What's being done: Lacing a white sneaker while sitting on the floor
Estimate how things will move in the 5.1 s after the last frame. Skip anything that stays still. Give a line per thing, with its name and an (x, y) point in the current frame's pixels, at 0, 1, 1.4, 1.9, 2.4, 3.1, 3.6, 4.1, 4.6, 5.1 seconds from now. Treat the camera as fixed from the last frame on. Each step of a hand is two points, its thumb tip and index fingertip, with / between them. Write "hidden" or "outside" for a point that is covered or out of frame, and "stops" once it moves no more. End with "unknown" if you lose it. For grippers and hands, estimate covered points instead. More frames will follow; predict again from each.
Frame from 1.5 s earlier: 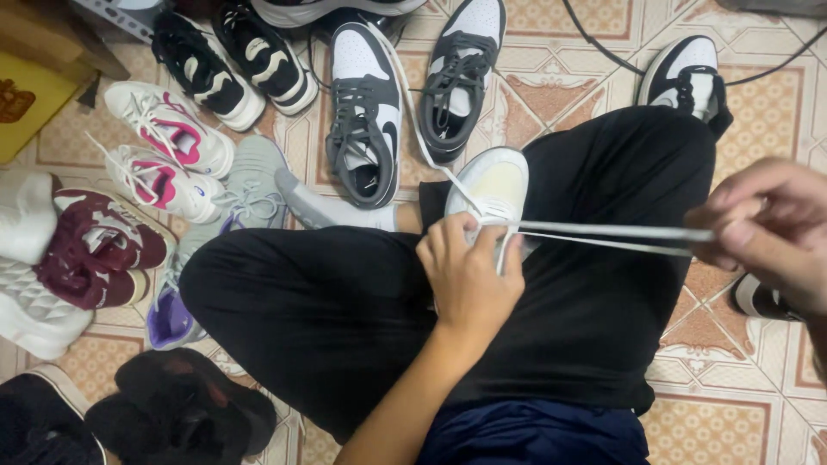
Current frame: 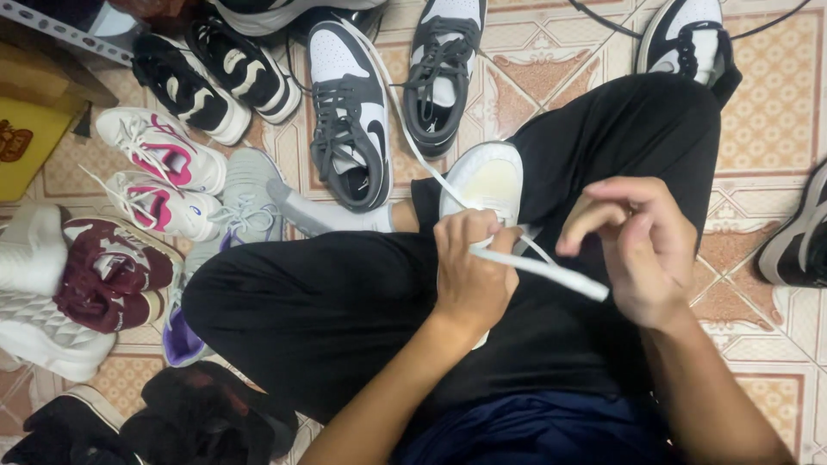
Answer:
white sneaker: (482, 204) (476, 207) (471, 202) (468, 200) (466, 206) (454, 195) (466, 215) (479, 225) (467, 227) (455, 228)
white shoelace: (530, 265) (501, 233) (493, 226) (516, 280) (502, 271) (518, 263) (539, 236) (556, 217) (443, 199) (433, 196)
left hand: (502, 242)/(517, 231) (498, 238)/(483, 225) (492, 232)/(486, 221) (478, 224)/(472, 236) (457, 230)/(455, 225) (463, 248)/(459, 262) (473, 220)/(459, 203) (476, 196)/(481, 186) (381, 154)/(366, 182) (421, 244)/(420, 252)
right hand: (637, 219)/(593, 192) (503, 223)/(498, 228) (505, 214)/(495, 225) (532, 215)/(523, 220) (516, 227)/(511, 224) unknown

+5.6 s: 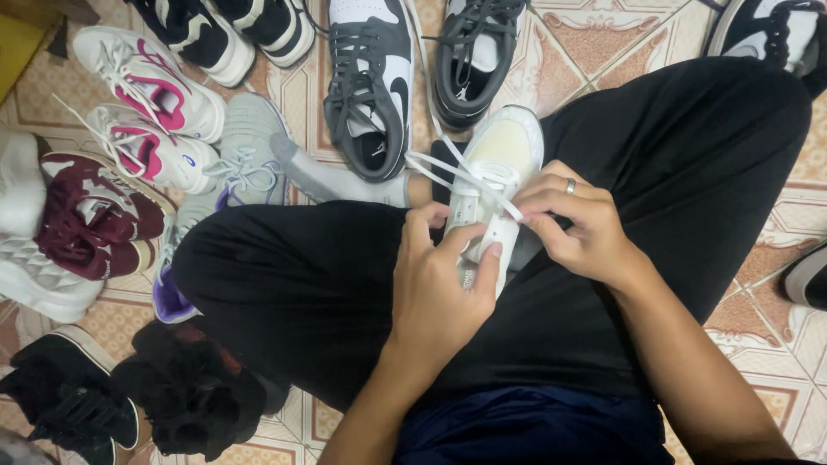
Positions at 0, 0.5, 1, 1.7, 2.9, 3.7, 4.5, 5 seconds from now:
white sneaker: (492, 201) (493, 197) (494, 198) (500, 208) (502, 216) (504, 217) (507, 242) (505, 248)
white shoelace: (472, 182) (475, 187) (476, 190) (486, 206) (484, 207) (490, 204) (508, 242) (483, 280)
left hand: (494, 248)/(479, 230) (499, 247)/(487, 241) (506, 249)/(499, 247) (520, 261)/(513, 260) (506, 248)/(517, 244) (512, 243)/(511, 240) (435, 285)/(445, 284) (296, 380)/(294, 375)
right hand: (511, 211)/(510, 220) (522, 210)/(512, 226) (520, 215)/(511, 230) (526, 232)/(527, 245) (526, 240)/(522, 226) (526, 241)/(523, 231) (539, 254)/(531, 244) (541, 258)/(532, 247)

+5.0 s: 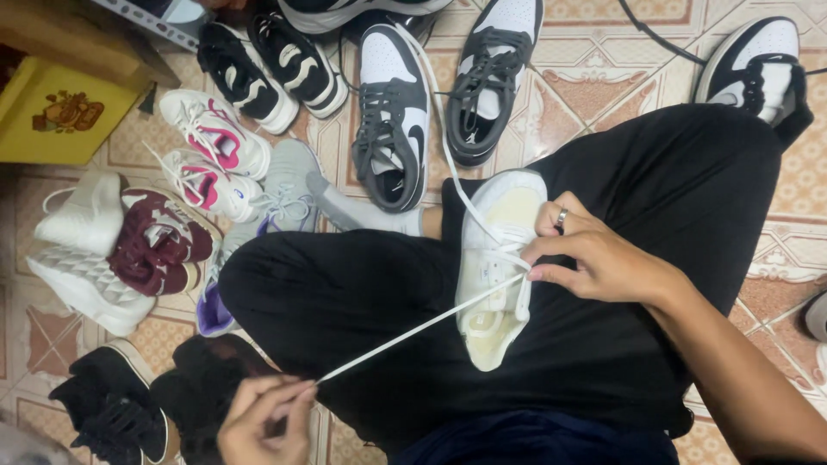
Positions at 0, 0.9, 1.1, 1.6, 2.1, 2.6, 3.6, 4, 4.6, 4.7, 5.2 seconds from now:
white sneaker: (498, 267) (491, 266) (486, 261) (483, 264) (482, 262) (482, 268) (492, 274) (481, 268) (481, 268) (481, 268) (485, 256)
white shoelace: (478, 297) (454, 299) (448, 289) (455, 264) (468, 226) (462, 235) (641, 237) (554, 236) (456, 223) (456, 217) (465, 219)
left hand: (309, 383)/(309, 377) (208, 437)/(208, 424) (238, 416)/(232, 382) (463, 277)/(446, 245) (517, 326)/(506, 286) (513, 367)/(500, 321) (498, 230)/(508, 234) (403, 173)/(425, 204) (360, 170)/(345, 159) (365, 190)/(336, 180) (497, 257)/(483, 246)
right hand: (529, 277)/(522, 268) (523, 279)/(509, 260) (515, 269)/(503, 244) (471, 230)/(481, 210) (470, 238)/(478, 225) (460, 254)/(477, 236) (818, 272)/(801, 292) unknown

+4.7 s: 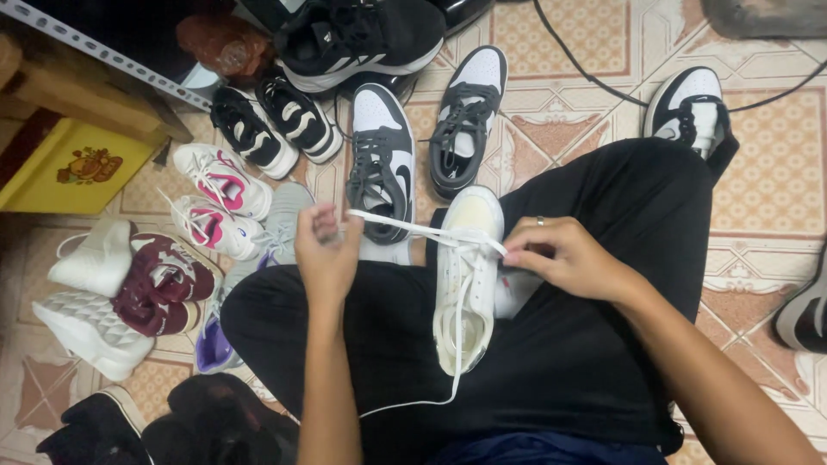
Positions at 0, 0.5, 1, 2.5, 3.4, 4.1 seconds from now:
white sneaker: (467, 279) (470, 270) (473, 270) (474, 272) (484, 275) (481, 274)
white shoelace: (442, 236) (450, 238) (457, 239) (459, 239) (489, 245) (495, 255)
left hand: (361, 217)/(335, 210) (481, 270)/(468, 261) (491, 274)/(472, 262) (477, 275)/(483, 273) (496, 267)/(495, 271) (480, 260)/(480, 265)

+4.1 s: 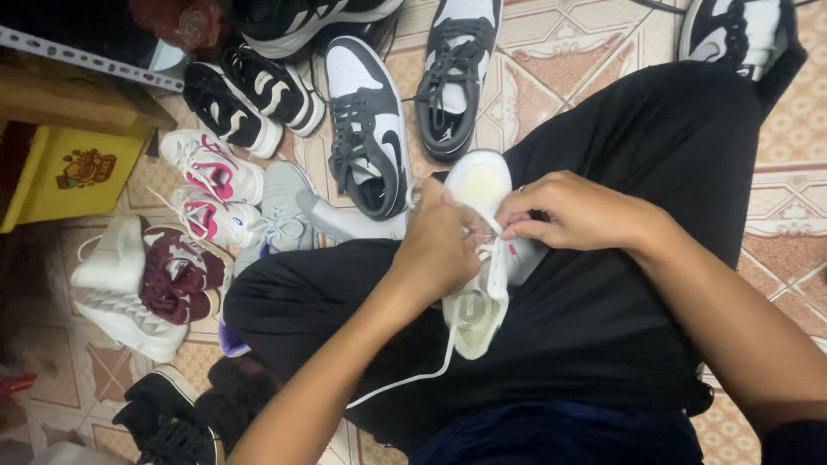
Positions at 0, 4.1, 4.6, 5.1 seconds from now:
white sneaker: (479, 253) (458, 266) (472, 253) (466, 254)
white shoelace: (492, 232) (559, 228) (518, 234) (485, 238)
left hand: (478, 238)/(479, 243) (457, 273)/(452, 238) (474, 256)/(465, 231) (464, 256)/(462, 240)
right hand: (499, 241)/(503, 237) outside unknown

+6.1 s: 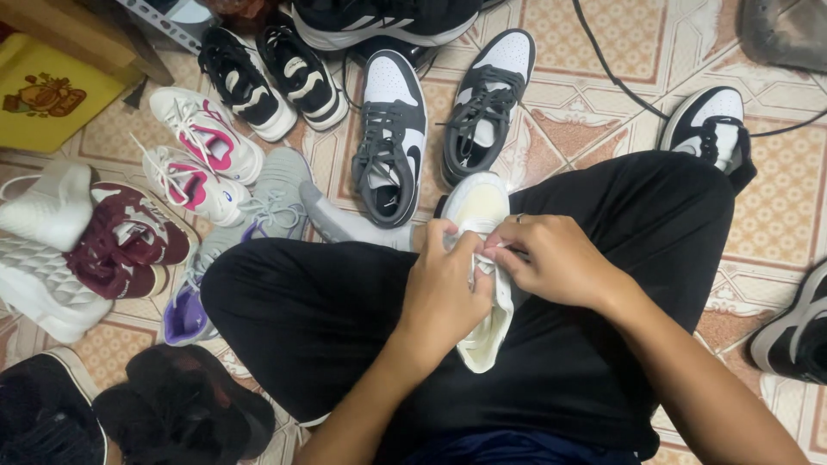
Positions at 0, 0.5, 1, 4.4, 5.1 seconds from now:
white sneaker: (482, 267) (482, 267) (484, 266) (497, 269) (499, 268)
white shoelace: (483, 253) (484, 245) (484, 243) (577, 267) (534, 273)
left hand: (475, 275)/(474, 258) (477, 288)/(482, 270) (481, 265)/(481, 262) (505, 310)/(497, 278) (508, 307)/(504, 278)
right hand: (489, 253)/(495, 253) (488, 249)/(497, 259) (486, 241)/(502, 258) outside/(803, 274) (543, 274)/(534, 269)

